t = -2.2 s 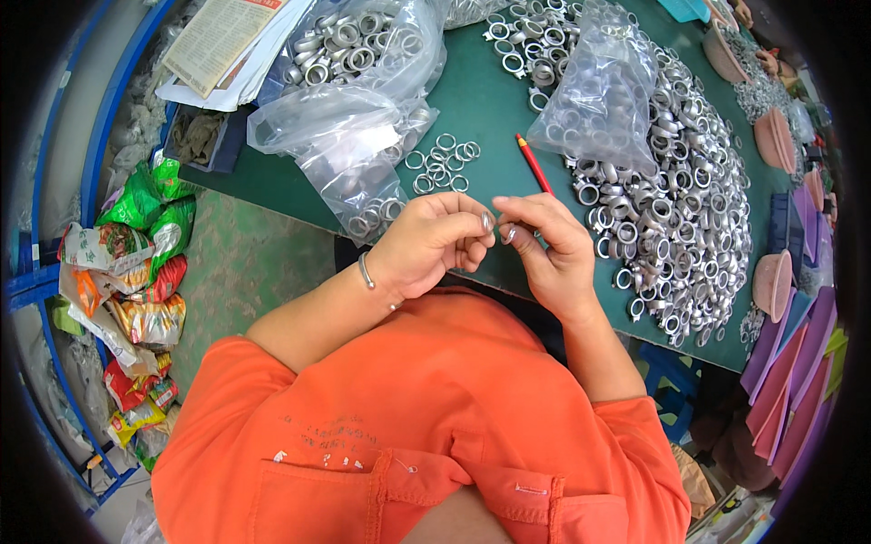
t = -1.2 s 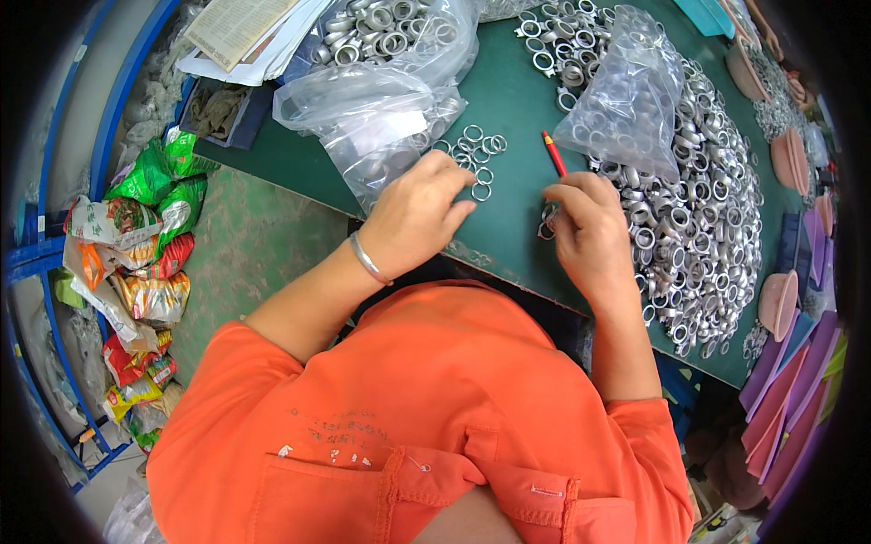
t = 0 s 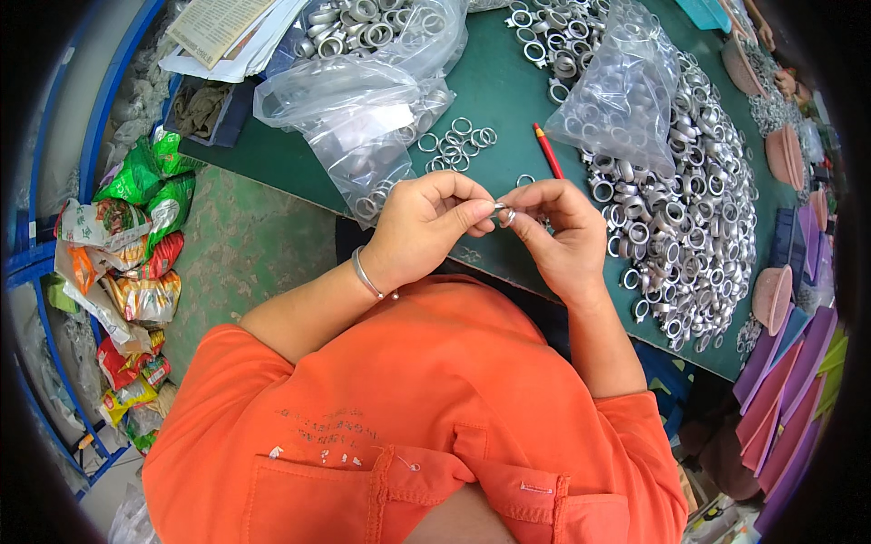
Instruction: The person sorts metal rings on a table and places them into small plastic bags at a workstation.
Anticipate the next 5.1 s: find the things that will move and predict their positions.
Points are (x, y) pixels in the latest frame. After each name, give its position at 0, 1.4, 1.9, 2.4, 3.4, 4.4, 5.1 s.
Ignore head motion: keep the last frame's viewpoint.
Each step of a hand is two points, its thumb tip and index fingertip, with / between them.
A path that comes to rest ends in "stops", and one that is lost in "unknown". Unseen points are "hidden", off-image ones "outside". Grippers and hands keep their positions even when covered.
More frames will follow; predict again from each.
stack of metal rings: hidden hidden hidden hidden (487, 204) (501, 217) (462, 232)
silver metal ring: (505, 216) (556, 211) hidden hidden hidden hidden hidden
left hand: (485, 200)/(487, 202) (444, 192)/(449, 171) (477, 183)/(476, 157) (458, 168)/(459, 159) (479, 214)/(482, 195) (491, 227)/(490, 203) (466, 231)/(455, 225)
right hand: (508, 215)/(517, 202) (568, 219)/(561, 209) (505, 149)/(486, 129) (511, 165)/(509, 161) (500, 210)/(500, 197) (517, 214)/(517, 203) (484, 172)/(489, 162)

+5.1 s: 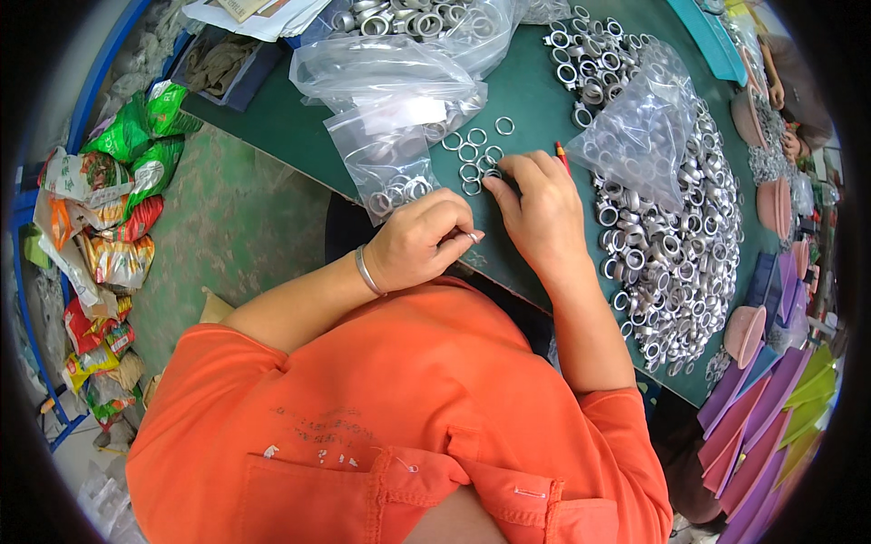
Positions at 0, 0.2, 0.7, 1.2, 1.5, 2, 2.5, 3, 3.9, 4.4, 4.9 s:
stack of metal rings: (472, 237) (475, 235) (472, 235) (473, 235) (472, 236) (472, 236) (473, 237) (470, 217) (466, 222) stops
silver metal ring: (491, 175) (495, 183) (518, 196) (538, 198) hidden hidden hidden hidden hidden hidden hidden
silver metal ring: hidden hidden (490, 194) (490, 194) (491, 197) (509, 212) (534, 211) hidden hidden hidden hidden
silver metal ring: (504, 125) (504, 125) (504, 125) (504, 125) (504, 125) (504, 125) (504, 125) (504, 125) (504, 125) (505, 125) (510, 186)
left hand: (475, 235)/(467, 229) (473, 233)/(465, 229) (472, 233)/(464, 229) (472, 232)/(464, 227) (471, 232)/(464, 228) (471, 234)/(464, 230) (472, 235)/(466, 230) (461, 217)/(468, 205) (459, 224)/(457, 196) (469, 224)/(465, 210) (460, 222)/(471, 213)
right hand: (501, 181)/(508, 172) (502, 179)/(508, 171) (519, 189)/(514, 181) (553, 206)/(545, 198) (497, 201)/(499, 188) (512, 213)/(521, 206) (540, 211)/(537, 202) (510, 175)/(498, 159) (522, 206)/(534, 198) (525, 133)/(517, 122) (506, 180)/(496, 186)

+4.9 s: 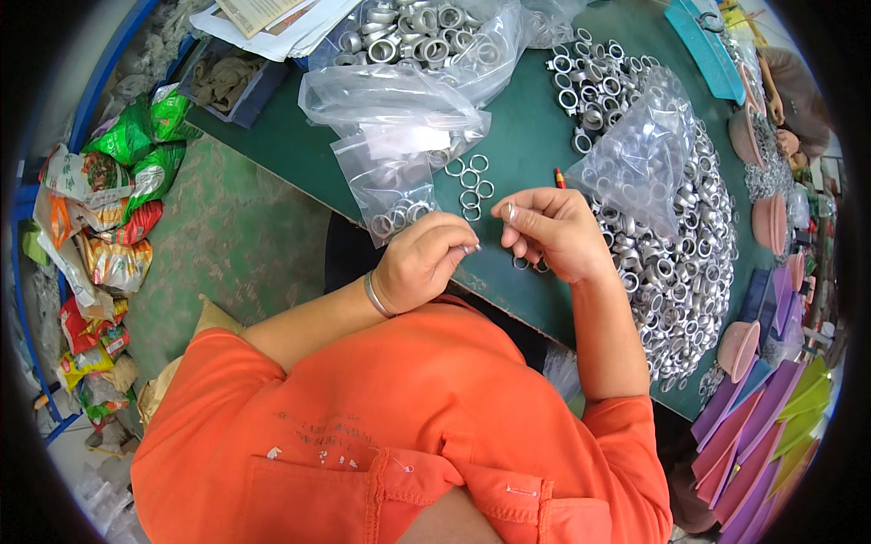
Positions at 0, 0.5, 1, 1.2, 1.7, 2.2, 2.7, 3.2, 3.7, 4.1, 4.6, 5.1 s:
silver metal ring: (510, 212) (501, 232) hidden hidden hidden hidden hidden hidden hidden hidden hidden hidden
silver metal ring: (485, 189) (485, 189) (485, 189) (488, 189) (503, 217) (541, 223) (535, 224) hidden hidden hidden hidden hidden
silver metal ring: (468, 199) (468, 199) (468, 199) (468, 199) (468, 199) (468, 199) (468, 199) (494, 207) (511, 215) (502, 231) hidden hidden
silver metal ring: (471, 212) (471, 212) (471, 212) (471, 212) (471, 212) (471, 212) (471, 212) (471, 212) (471, 212) (471, 212) (456, 212) (492, 224)
right hand: (507, 205)/(496, 210) (503, 227)/(496, 232) (491, 226)/(486, 220) (498, 200)/(494, 188) (513, 223)/(511, 219) (551, 223)/(548, 220) (538, 218)/(530, 208) (497, 204)/(495, 197) (509, 208)/(504, 204) (499, 228)/(496, 223) (473, 216)/(469, 205) (489, 222)/(488, 218)

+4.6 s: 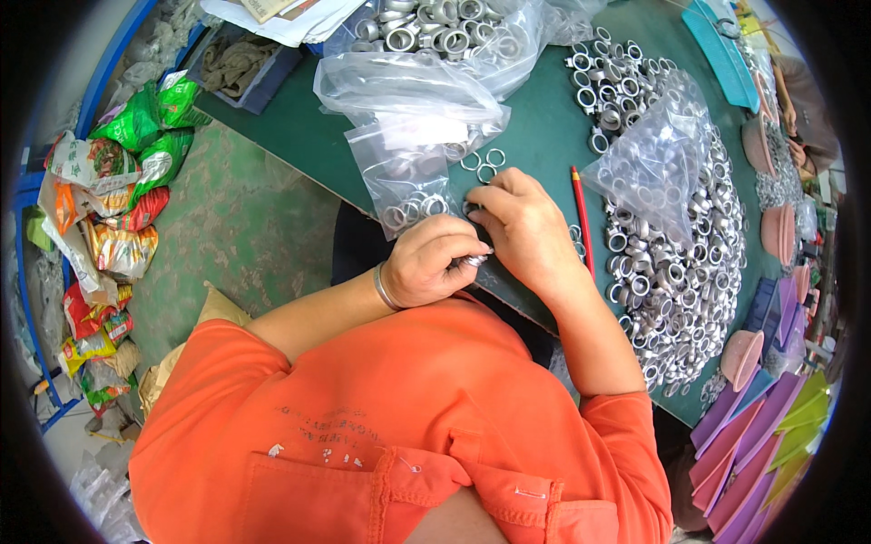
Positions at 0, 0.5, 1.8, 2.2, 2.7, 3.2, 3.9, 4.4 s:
silver metal ring: (471, 208) (508, 222) hidden hidden hidden hidden hidden hidden
silver metal ring: (486, 173) (486, 173) (517, 213) (529, 237) hidden hidden hidden hidden
silver metal ring: (495, 158) (495, 158) (495, 158) (495, 158) (502, 175) (520, 198) (490, 236) hidden
silver metal ring: (470, 160) (470, 160) (470, 160) (470, 160) (470, 160) (470, 160) (470, 160) (498, 191)
right hand: (487, 212)/(483, 201) (503, 219)/(502, 215) (508, 219)/(534, 199) (547, 231)/(550, 221) (505, 182)/(505, 167) (517, 193)/(514, 187) (497, 245)/(490, 230) (515, 192)/(508, 178)

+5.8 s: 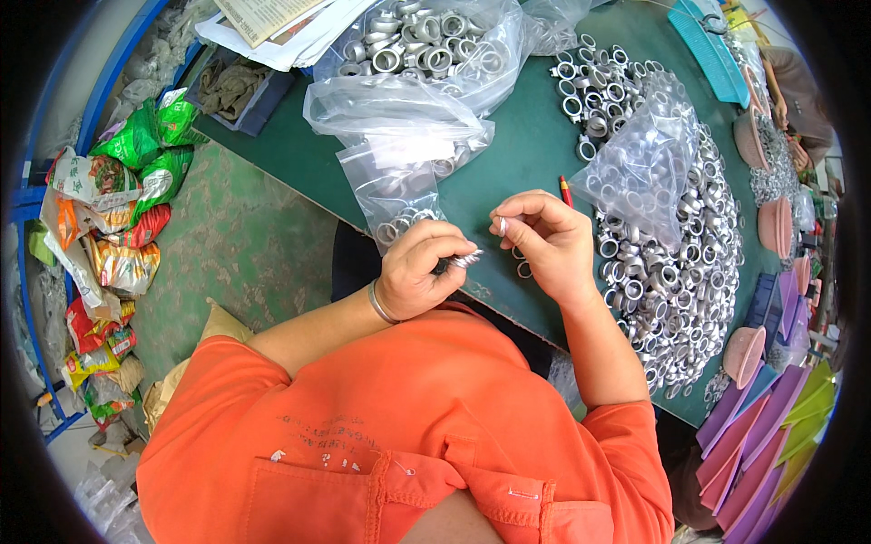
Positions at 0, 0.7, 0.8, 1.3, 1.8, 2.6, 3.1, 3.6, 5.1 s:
stack of metal rings: hidden (468, 253) (468, 250) (584, 189) hidden hidden hidden hidden hidden
silver metal ring: (502, 226) (480, 243) hidden hidden hidden hidden hidden hidden hidden
right hand: (501, 222)/(498, 212) (487, 243)/(489, 234) (489, 247)/(480, 235) (589, 188)/(578, 173) (743, 62)/(738, 62) (474, 209)/(459, 205) (327, 226)/(319, 226) (354, 191)/(347, 188) (279, 399)/(252, 364)

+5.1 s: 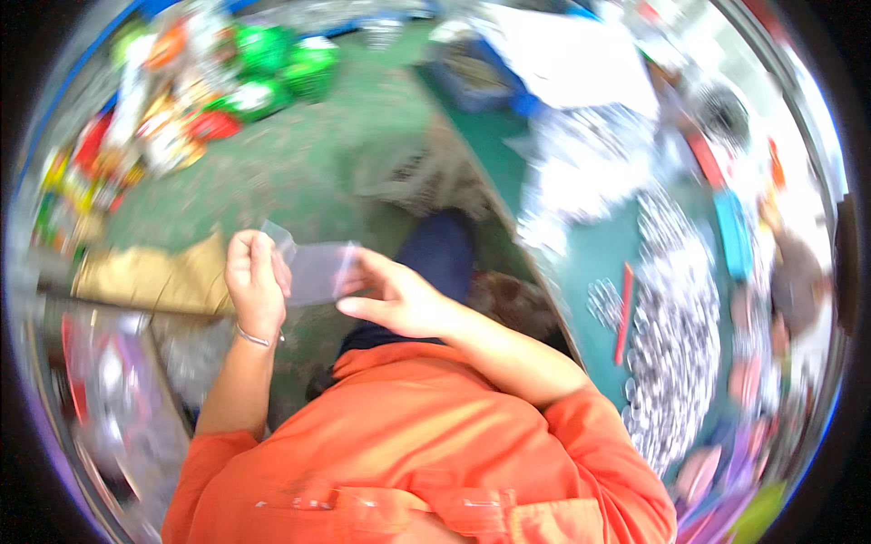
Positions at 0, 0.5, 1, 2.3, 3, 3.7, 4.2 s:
small clear zip bag: (313, 269) (497, 300) (494, 333) (501, 332) (515, 321) (548, 325) (591, 306)
left hand: (259, 234)/(270, 243) (501, 304)/(485, 304) (505, 323)/(489, 339) (505, 343)/(492, 349) (510, 338)/(493, 345) (541, 332)/(574, 296) (585, 319)/(601, 277)
right hand: (341, 307)/(331, 261) (501, 308)/(496, 307) (496, 337)/(490, 344) (502, 354)/(502, 353) (532, 337)/(534, 346) (588, 321)/(600, 304) (591, 300)/(600, 305)

